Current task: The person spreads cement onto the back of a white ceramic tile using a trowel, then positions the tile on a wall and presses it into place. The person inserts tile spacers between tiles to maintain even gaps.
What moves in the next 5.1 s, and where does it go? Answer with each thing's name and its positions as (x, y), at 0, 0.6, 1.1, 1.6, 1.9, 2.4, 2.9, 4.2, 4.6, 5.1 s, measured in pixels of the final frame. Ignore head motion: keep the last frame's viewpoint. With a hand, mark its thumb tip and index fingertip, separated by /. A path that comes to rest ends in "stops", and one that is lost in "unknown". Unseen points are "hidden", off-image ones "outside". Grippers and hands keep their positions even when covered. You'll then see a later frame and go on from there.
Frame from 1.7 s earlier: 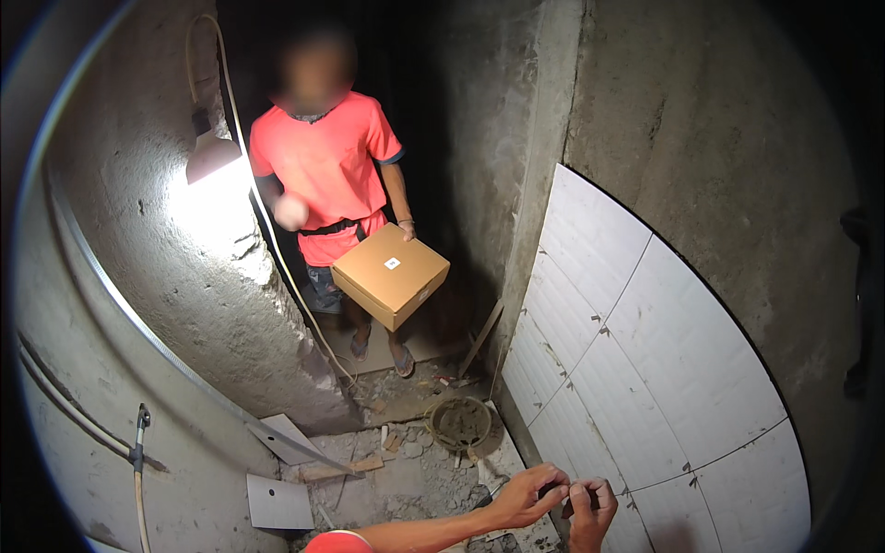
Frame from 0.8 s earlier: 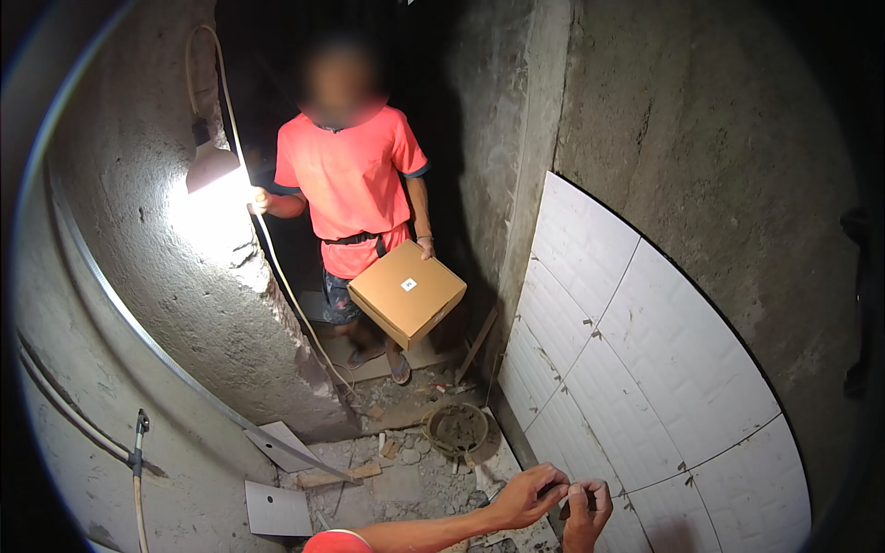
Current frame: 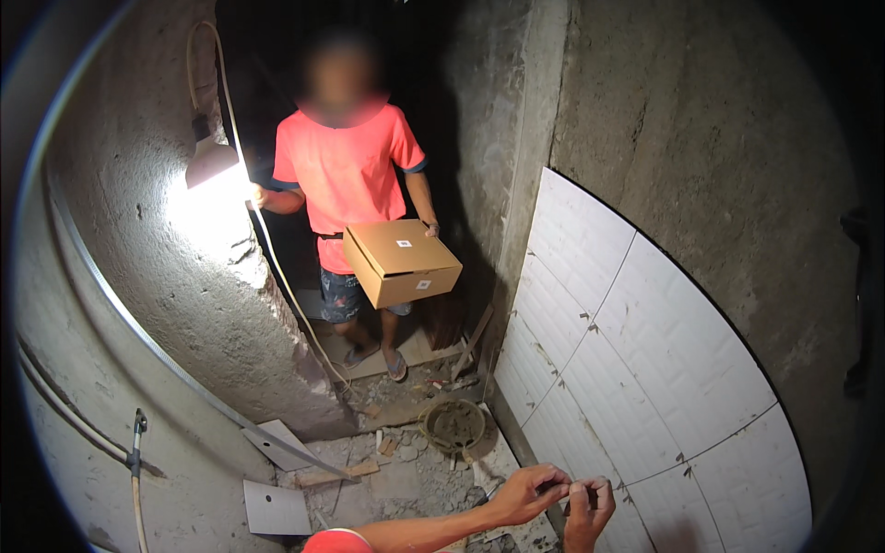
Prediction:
small brown tile spacer: (568, 492) (571, 496) (572, 496) (569, 495) (574, 503) (594, 513) (613, 532) (640, 542) (658, 550) (653, 548)
left hand: (566, 490)/(566, 483) (569, 495)/(568, 489) (567, 493)/(567, 486) (568, 497)/(566, 490) (572, 505)/(572, 497) (589, 515)/(589, 507) (608, 537)/(607, 530) (633, 550)/(632, 543) outside/(653, 548) outside/(650, 545)
right hand: (576, 486)/(575, 493) (580, 490)/(579, 496) (580, 488)/(579, 494) (579, 489)/(578, 492) (586, 499)/(582, 503) (600, 511)/(598, 514) (621, 530)/(620, 536) (646, 546)/(647, 550) (663, 550)/(665, 549) (657, 550)/(658, 551)

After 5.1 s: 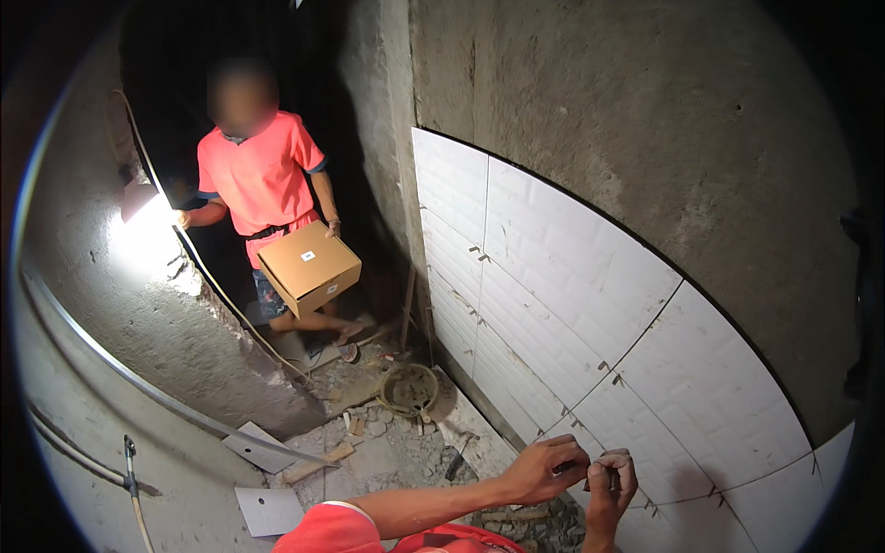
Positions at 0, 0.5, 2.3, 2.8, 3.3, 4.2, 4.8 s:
small brown tile spacer: (589, 466) (571, 462) hidden hidden hidden hidden hidden
left hand: (584, 473)/(584, 463) (564, 470)/(568, 460) unknown
right hand: (595, 468)/(599, 469) (577, 467)/(582, 466) unknown

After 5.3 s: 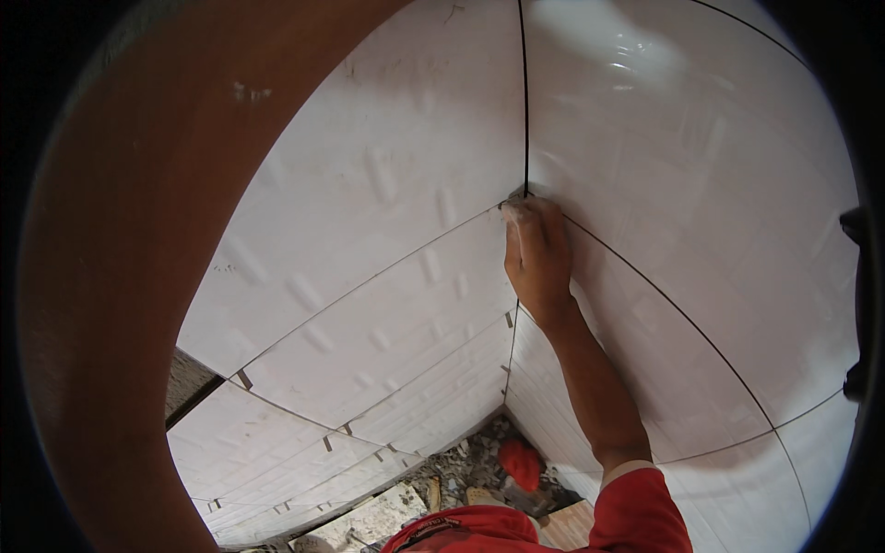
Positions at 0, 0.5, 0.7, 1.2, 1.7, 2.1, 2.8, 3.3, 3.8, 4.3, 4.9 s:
white ceramic tile: (373, 159) (376, 164) (376, 162) (378, 165) (372, 158) (311, 156) (288, 186) (250, 194) (198, 214) (183, 217) (257, 190)
left hand: outside outside outside outside outside outside (164, 93)/(169, 80) (85, 251)/(88, 235) (104, 235)/(113, 240) (107, 235)/(118, 244) (96, 241)/(113, 272)
right hand: (512, 219)/(510, 207) (512, 215)/(511, 206) (511, 212)/(510, 206) (511, 213)/(509, 206) (642, 132)/(625, 107) outside outside outside outside (163, 9)/(185, 49) (160, 38)/(175, 66)

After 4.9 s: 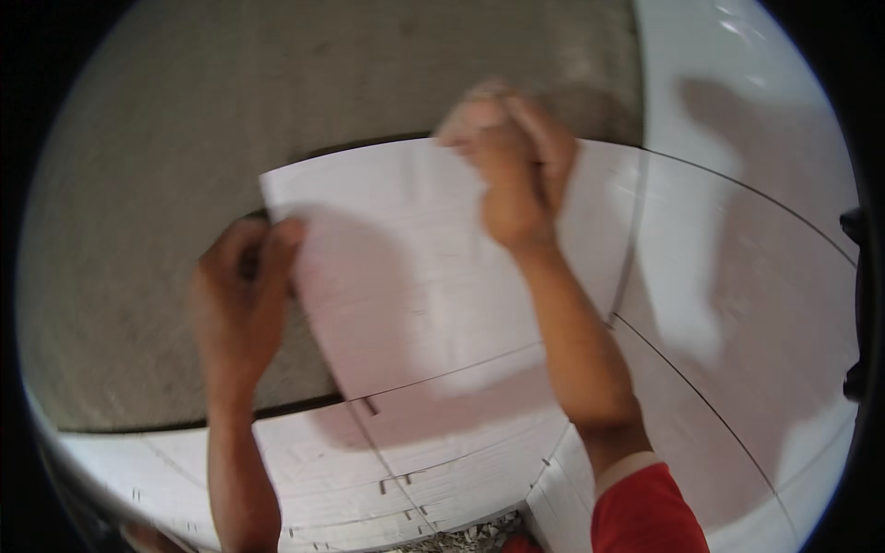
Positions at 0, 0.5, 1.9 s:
left hand: (292, 226)/(282, 260) (287, 223)/(268, 260) (321, 290)/(307, 287)
right hand: (469, 117)/(457, 143) (565, 109)/(545, 141) (625, 143)/(630, 127)

